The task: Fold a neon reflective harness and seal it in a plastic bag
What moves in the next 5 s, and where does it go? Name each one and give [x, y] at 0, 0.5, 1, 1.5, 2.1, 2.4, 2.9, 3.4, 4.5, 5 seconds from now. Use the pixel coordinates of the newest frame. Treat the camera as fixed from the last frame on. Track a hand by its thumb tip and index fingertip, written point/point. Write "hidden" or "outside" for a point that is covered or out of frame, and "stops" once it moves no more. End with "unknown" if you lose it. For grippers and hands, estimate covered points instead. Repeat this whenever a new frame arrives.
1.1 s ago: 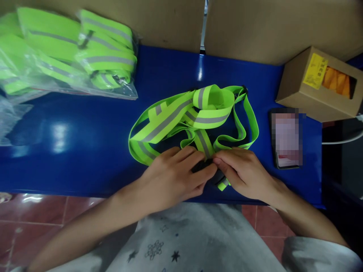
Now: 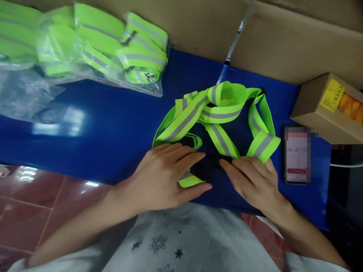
neon green reflective harness with black buckle: [214, 127] [218, 128] [216, 132] [211, 139] [215, 147] hidden hidden [186, 104] [185, 133] [180, 147]
left hand: [209, 184]/[206, 156] [211, 185]/[206, 157] [219, 192]/[218, 158] [198, 179]/[208, 162] [201, 187]/[198, 187] unknown
right hand: [231, 169]/[221, 163] [231, 171]/[220, 167] [226, 181]/[214, 178] [267, 187]/[261, 166] [241, 177]/[235, 147] unknown

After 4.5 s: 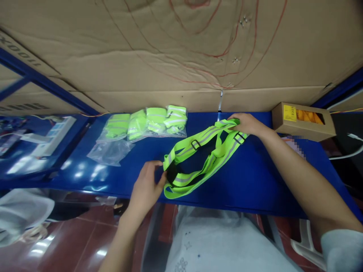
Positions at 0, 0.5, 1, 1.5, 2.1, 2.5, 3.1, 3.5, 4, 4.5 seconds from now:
neon green reflective harness with black buckle: [204, 155] [205, 160] [208, 160] [212, 165] [213, 173] [214, 175] [217, 176] [218, 176] [220, 180] [210, 182]
left hand: [165, 172]/[164, 167] [169, 181]/[189, 174] [175, 182]/[184, 173] [181, 190]/[191, 182] [183, 200]/[194, 191] [190, 202]/[201, 195] [197, 206]/[206, 203] [201, 205]/[211, 199] [200, 208]/[209, 200] [187, 211]/[189, 187]
right hand: [230, 128]/[227, 122] [215, 144]/[205, 144] [209, 173]/[206, 166] [229, 154]/[220, 149] [204, 171]/[197, 164] [214, 153]/[207, 151] [188, 156]/[184, 159] [196, 157]/[186, 163] [211, 168]/[208, 167] [201, 157]/[189, 139]

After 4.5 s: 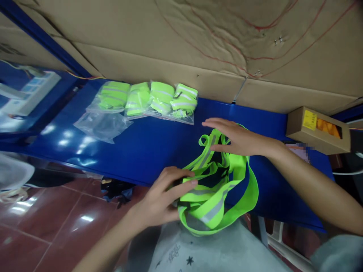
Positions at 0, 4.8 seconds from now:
neon green reflective harness with black buckle: [220, 180] [191, 151]
right hand: [210, 150]/[199, 128] [241, 121]/[234, 115]

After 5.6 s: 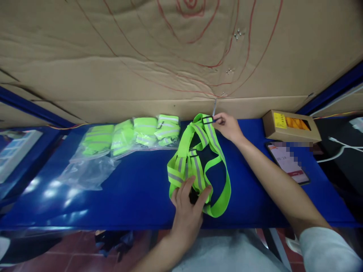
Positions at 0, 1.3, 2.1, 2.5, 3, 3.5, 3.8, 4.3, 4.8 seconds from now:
neon green reflective harness with black buckle: [199, 162] [200, 166] [195, 159] [190, 139] [204, 141] [203, 144] [201, 145] [207, 149] [206, 146]
left hand: [189, 205]/[209, 190] [208, 113]/[214, 114] [192, 98]/[193, 96] [170, 80]/[171, 78] [229, 176]/[225, 161] [201, 181]/[207, 166] [199, 174]/[203, 161] [202, 176]/[201, 165] [203, 173]/[200, 153]
right hand: [211, 123]/[212, 119] [211, 127]/[214, 118] [208, 133]/[212, 139] [213, 149]/[215, 153] [243, 130]/[237, 134] [245, 115]/[248, 117] [236, 119]/[230, 125] [257, 127]/[253, 129] [256, 126]/[244, 127]

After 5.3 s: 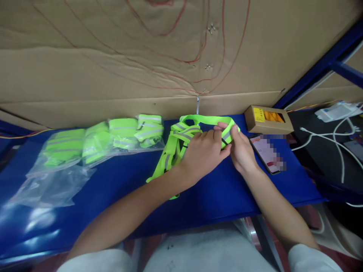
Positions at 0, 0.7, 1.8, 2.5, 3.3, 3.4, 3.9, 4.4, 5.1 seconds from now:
neon green reflective harness with black buckle: [190, 144] [192, 144] [197, 148] [193, 153] [197, 157] [195, 157] [193, 158] [191, 153] [207, 151]
left hand: [228, 143]/[218, 134] [213, 151]/[207, 132] [194, 174]/[192, 157] [194, 195]/[210, 185] [154, 138]/[152, 140] [154, 137]/[155, 139] [159, 126]/[138, 110] [152, 137]/[140, 130] [168, 141]/[167, 134]
right hand: [235, 123]/[220, 125] [216, 142]/[209, 148] [233, 121]/[220, 137] unknown

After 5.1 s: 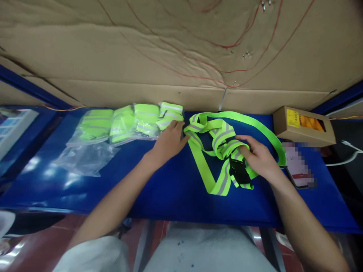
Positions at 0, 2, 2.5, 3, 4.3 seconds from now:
neon green reflective harness with black buckle: [227, 150] [231, 149] [228, 145] [227, 148] [210, 152]
left hand: [188, 132]/[187, 125] [194, 150]/[188, 143] [201, 155]/[191, 153] [181, 152]/[183, 141] [207, 189]/[216, 174]
right hand: [238, 145]/[235, 138] [212, 122]/[214, 136] [201, 168]/[203, 168] [223, 160]/[215, 151] [220, 179]/[226, 190]

